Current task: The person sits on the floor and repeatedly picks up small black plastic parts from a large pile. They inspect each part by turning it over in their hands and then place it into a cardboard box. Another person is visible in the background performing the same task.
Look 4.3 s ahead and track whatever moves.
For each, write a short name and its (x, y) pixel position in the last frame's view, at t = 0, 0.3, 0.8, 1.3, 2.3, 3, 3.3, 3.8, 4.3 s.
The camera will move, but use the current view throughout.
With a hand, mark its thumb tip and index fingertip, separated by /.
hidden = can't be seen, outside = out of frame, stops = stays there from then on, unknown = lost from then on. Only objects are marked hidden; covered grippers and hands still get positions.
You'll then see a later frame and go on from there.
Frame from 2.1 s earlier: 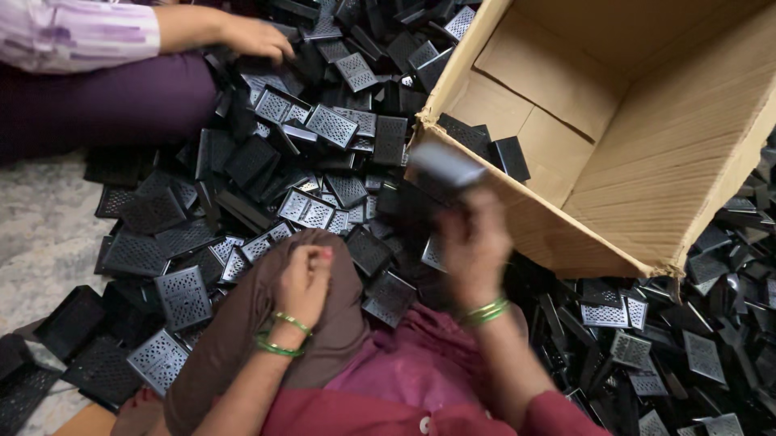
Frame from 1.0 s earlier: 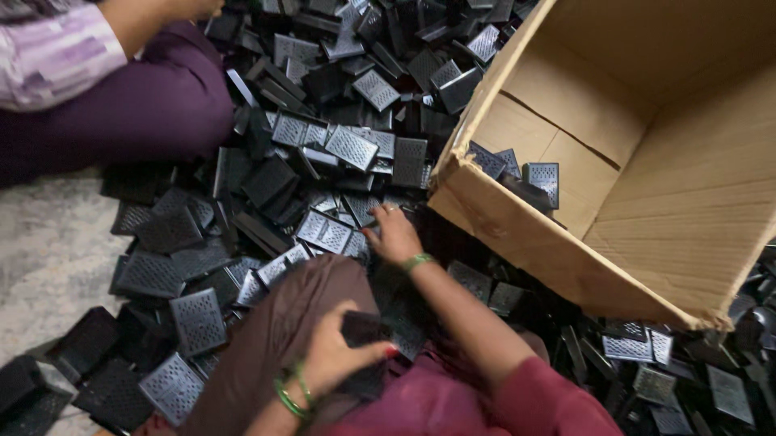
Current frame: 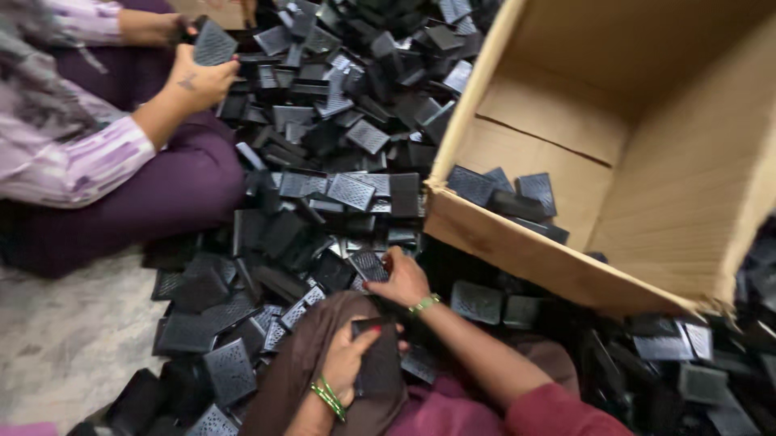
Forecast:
black perforated plastic case half: (378, 357) (367, 344) (380, 360) (370, 361) (372, 309) (395, 307) (391, 318) stops
black perforated plastic cover: (370, 266) (408, 326) (401, 365) (385, 370) hidden hidden hidden hidden hidden
left hand: (375, 330)/(383, 325) (356, 324)/(365, 305) (339, 345)/(371, 321) (326, 353)/(357, 324) (339, 313)/(349, 287) (364, 305)/(370, 282) (355, 312)/(372, 287) (356, 315)/(374, 288) (360, 315)/(381, 288)
right hand: (368, 287)/(387, 262) (411, 341)/(420, 290) (379, 408)/(401, 334) (367, 414)/(379, 341) (378, 353)/(382, 311) (396, 355)/(400, 310) (391, 356)/(400, 314) (392, 359)/(404, 311) (393, 359)/(400, 316)

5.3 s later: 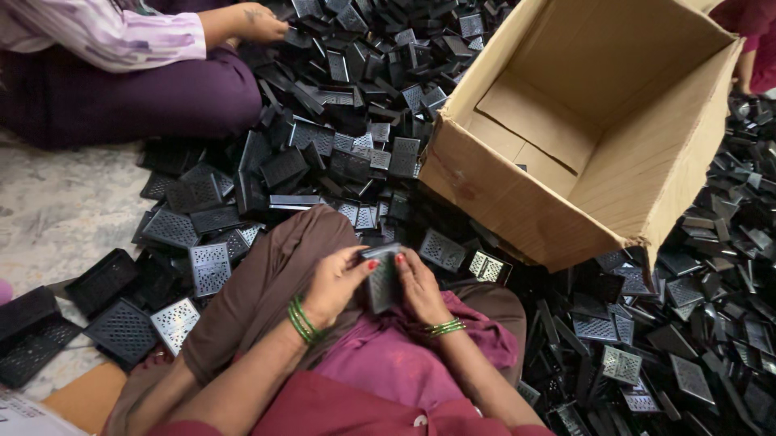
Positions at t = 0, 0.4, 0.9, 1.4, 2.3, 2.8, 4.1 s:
black perforated plastic case half: (383, 279) (377, 275) (379, 285) (380, 269) (347, 304) (344, 315) (344, 318)
left hand: (372, 264)/(373, 250) (365, 258)/(371, 249) (376, 269)/(371, 259) (381, 286)/(372, 267) (345, 352)/(337, 279) (338, 359)/(338, 284) (339, 357)/(335, 289)
right hand: (399, 259)/(393, 251) (393, 252)/(393, 255) (398, 252)/(391, 259) (406, 246)/(391, 247) (350, 350)/(346, 267) (353, 358)/(347, 279) (351, 360)/(366, 283)

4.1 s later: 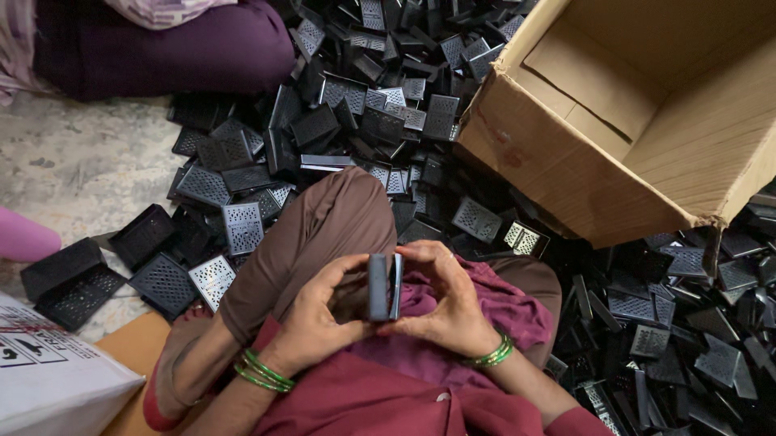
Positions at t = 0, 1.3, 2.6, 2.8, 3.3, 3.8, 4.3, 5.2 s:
black perforated plastic case half: (380, 287) (379, 297) (387, 252) (380, 252) (356, 267) (543, 162) (597, 151) hidden
left hand: (374, 325)/(370, 258) (371, 323)/(367, 262) (375, 265)/(367, 249) (367, 241)/(364, 235) (341, 235)/(339, 235) (351, 248)/(352, 243) (339, 223)/(353, 231) (412, 215)/(400, 205)
right hand: (386, 329)/(404, 253) (391, 331)/(389, 261) (403, 230)/(398, 233) (397, 233)/(397, 234) (374, 270)/(376, 248) (554, 181)/(578, 178) (446, 186)/(453, 177) (485, 229)/(487, 219)

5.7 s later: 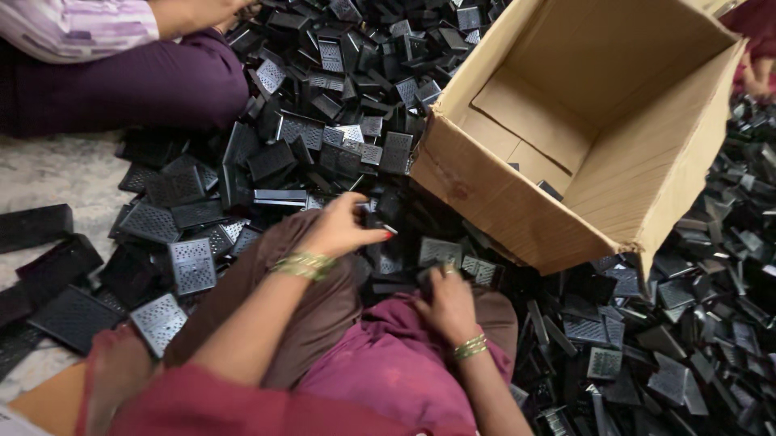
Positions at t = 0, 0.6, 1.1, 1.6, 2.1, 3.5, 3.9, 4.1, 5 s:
black perforated plastic case half: (377, 220) (321, 296) (365, 279) (369, 282) (368, 290) (325, 308) (315, 300) (315, 301) (348, 309)
black perforated plastic cover: (429, 280) (441, 275) (378, 277) (378, 277) (377, 283) hidden hidden hidden hidden
left hand: (383, 236)/(363, 201) (307, 326)/(300, 272) (357, 320)/(352, 264) (367, 334)/(358, 275) (363, 342)/(357, 283) (308, 254)/(310, 272) (285, 234)/(310, 268) (279, 241)/(305, 270) (311, 267)/(360, 287)
right hand: (416, 301)/(433, 276) (430, 292)/(451, 278) (377, 304)/(380, 244) (376, 313)/(383, 244) (377, 319)/(380, 247) (343, 335)/(350, 283) (345, 324)/(349, 291) (342, 323)/(347, 291) (368, 290)/(367, 265)

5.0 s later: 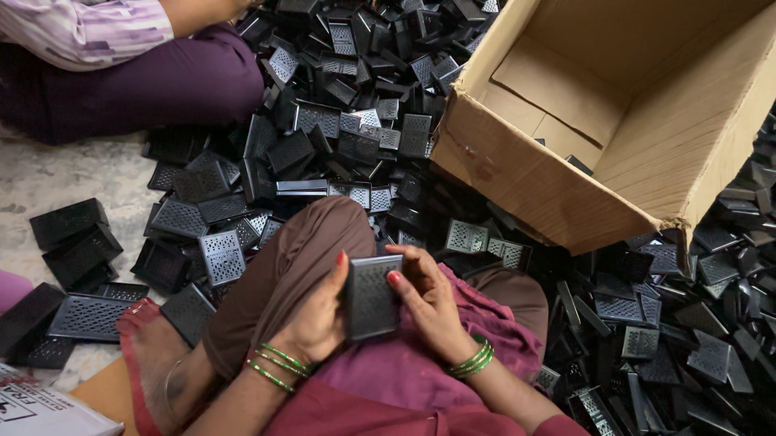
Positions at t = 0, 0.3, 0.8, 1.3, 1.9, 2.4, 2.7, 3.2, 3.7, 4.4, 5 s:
black perforated plastic case half: (373, 297) (370, 295) (366, 291) (368, 284) (366, 265) (366, 265) (360, 269) (362, 272) (360, 270) (353, 274) (368, 273)
left hand: (335, 256)/(384, 274) (342, 253)/(388, 263) (352, 262)/(360, 242) (345, 255)/(368, 242) (347, 271)/(354, 231) (363, 286)/(357, 232) (365, 292)/(351, 235) (373, 301)/(354, 240) (370, 298)/(353, 241) (362, 303)/(343, 241) (353, 290)/(362, 237)
right hand: (392, 278)/(390, 252) (384, 276)/(395, 244) (377, 288)/(374, 246) (371, 299)/(381, 245) (366, 306)/(385, 238) (369, 317)/(386, 239) (367, 321)/(379, 244) (372, 326)/(376, 249) (372, 329)/(377, 250) (370, 343)/(367, 270) (374, 322)/(384, 243)

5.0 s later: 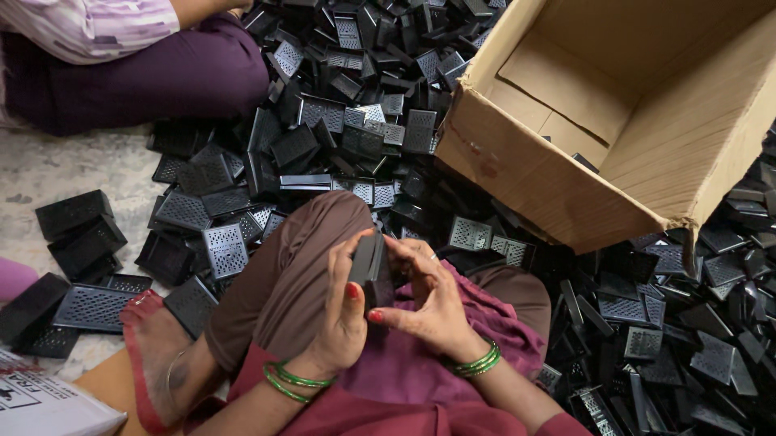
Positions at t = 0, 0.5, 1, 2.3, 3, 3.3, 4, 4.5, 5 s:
black perforated plastic case half: (370, 270) (372, 275) (369, 275) (385, 268) (450, 164) (659, 91) hidden hidden hidden
black perforated plastic tray: (304, 182) (304, 182) (304, 182) (304, 182) (304, 182) (309, 184) (295, 178) (340, 253) (341, 249)
black plastic cover: hidden hidden hidden hidden hidden hidden hidden (410, 218) (421, 233)
left hand: (354, 287)/(364, 234) (350, 288)/(366, 236) (365, 301)/(361, 239) (382, 270)/(375, 260) (310, 198)/(316, 210) (308, 190)/(293, 175) (294, 197)/(276, 181) (336, 256)/(322, 229) (341, 270)/(323, 226)
right hand: (375, 319)/(386, 240) (373, 326)/(388, 247) (371, 331)/(386, 249) (405, 232)/(400, 240) (455, 206)/(459, 203) (653, 122)/(698, 116) (381, 265)/(370, 245) (403, 260)/(402, 228) (410, 243)/(425, 210)

